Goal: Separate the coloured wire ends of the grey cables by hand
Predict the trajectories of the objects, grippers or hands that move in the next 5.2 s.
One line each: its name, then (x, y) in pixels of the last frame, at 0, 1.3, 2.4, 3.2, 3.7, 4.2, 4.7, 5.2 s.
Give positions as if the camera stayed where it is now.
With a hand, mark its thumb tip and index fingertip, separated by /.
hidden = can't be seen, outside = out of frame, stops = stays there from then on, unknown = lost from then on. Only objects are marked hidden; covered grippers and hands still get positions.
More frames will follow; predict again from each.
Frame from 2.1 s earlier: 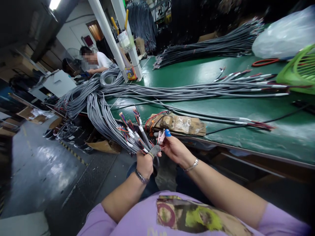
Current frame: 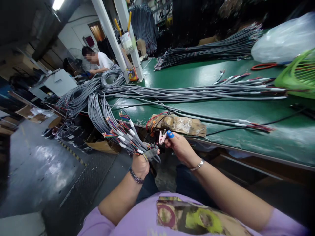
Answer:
bundle of grey cables: (131, 142) (124, 145) (116, 145) (104, 147) (102, 148) (104, 148) stops
left hand: (157, 148)/(155, 149) (151, 157)/(149, 151) (127, 144)/(130, 145) (113, 148)/(116, 153) (110, 148)/(115, 154) (114, 146)/(120, 156) (118, 145)/(124, 151) (118, 146)/(126, 151)
right hand: (167, 132)/(164, 140) (169, 145)/(167, 149) (146, 163)/(145, 159) (156, 162)/(153, 160) (148, 173)/(147, 175) (145, 169)/(144, 169) (143, 166)/(146, 168) (143, 164)/(146, 166)

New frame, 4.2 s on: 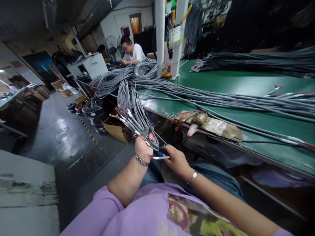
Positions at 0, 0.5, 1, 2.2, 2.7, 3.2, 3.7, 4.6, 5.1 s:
bundle of grey cables: (138, 123) (138, 124) (139, 122) (161, 132) (163, 137) (168, 141) (163, 133) (164, 133) (161, 133)
left hand: (146, 124)/(150, 133) (150, 125)/(154, 131) (151, 125)/(156, 132) (187, 145)/(186, 145) (186, 150)/(182, 154) (189, 158)/(185, 157) (183, 147)/(179, 151) (183, 147)/(179, 153) (180, 144)/(177, 151)
right hand: (164, 155)/(163, 154) (163, 152)/(165, 155) (163, 150)/(166, 153) (177, 163)/(173, 164) (186, 149)/(184, 151) (184, 145)/(186, 151) (189, 147)/(188, 152) (184, 144)/(183, 149) (185, 145)/(184, 151)

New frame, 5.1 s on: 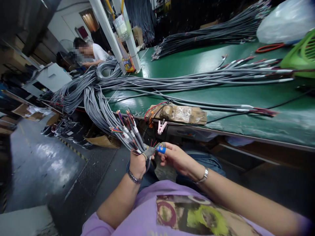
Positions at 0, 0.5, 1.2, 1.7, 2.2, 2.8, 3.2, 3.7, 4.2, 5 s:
bundle of grey cables: (132, 140) (131, 141) (133, 133) (139, 127) (138, 127) (136, 130) (139, 129) (139, 129) (136, 133) (137, 131)
left hand: (153, 146)/(153, 154) (153, 147)/(151, 153) (156, 145)/(153, 149) (161, 140)/(157, 142) (162, 142)/(156, 144) (160, 138)/(157, 145) (162, 138)/(158, 146) (163, 137)/(160, 145) (160, 143)/(157, 149) (159, 138)/(157, 143)
right hand: (156, 148)/(159, 151) (155, 156)/(159, 157) (168, 127)/(164, 135) (164, 117)/(158, 126) (169, 118)/(159, 127) (163, 121)/(158, 128) stops

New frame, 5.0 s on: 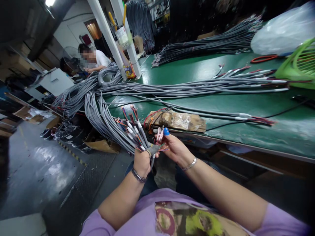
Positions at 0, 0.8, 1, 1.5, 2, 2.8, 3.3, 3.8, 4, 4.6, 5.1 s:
bundle of grey cables: (136, 138) (132, 140) (134, 138) (132, 139) (129, 138) (131, 138) (131, 138) (132, 138) (132, 137) (134, 137) (130, 142)
right hand: (163, 128)/(158, 134) (166, 129)/(158, 134) (164, 127)/(158, 133) (167, 126)/(160, 132) (167, 128)/(159, 135) (165, 127)/(158, 133) (164, 127)/(158, 132) (167, 127)/(157, 132) (167, 127)/(157, 131) (167, 127)/(157, 133) (162, 141)/(158, 149)

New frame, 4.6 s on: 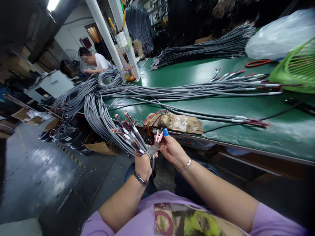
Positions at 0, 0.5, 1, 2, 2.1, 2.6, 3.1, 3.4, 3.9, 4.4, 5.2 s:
bundle of grey cables: (133, 139) (129, 143) (134, 145) (134, 141) (132, 144) (135, 149) (133, 148) (132, 148) (124, 146) (128, 139) (131, 141)
left hand: (155, 145)/(155, 152) (154, 149)/(153, 156) (158, 154)/(157, 161) (159, 148)/(156, 152) (157, 150)/(156, 155) (158, 158)/(157, 161) unknown
right hand: (165, 128)/(155, 135) (160, 143)/(157, 150) (159, 147)/(162, 151) (167, 132)/(160, 139) (165, 142)/(161, 145) (154, 154)/(155, 154) (156, 152)/(157, 154) (152, 152)/(156, 154) (156, 155)/(159, 158) (164, 130)/(157, 138) (165, 128)/(158, 135)

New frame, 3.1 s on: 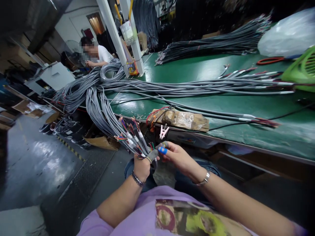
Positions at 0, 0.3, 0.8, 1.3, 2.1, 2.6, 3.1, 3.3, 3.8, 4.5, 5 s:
bundle of grey cables: (136, 143) (135, 143) (128, 141) (132, 134) (135, 135) (134, 135) (137, 135) (135, 136) (133, 136) (137, 135) (131, 137)
right hand: (160, 148)/(160, 150) (156, 147)/(159, 150) (160, 150)/(163, 154) (169, 126)/(161, 134) (170, 124)/(162, 131) (170, 126)/(161, 133) (167, 123)/(161, 130) (169, 124)/(162, 130) (170, 127)/(162, 132) (168, 124)/(162, 131) (167, 127)/(161, 130)

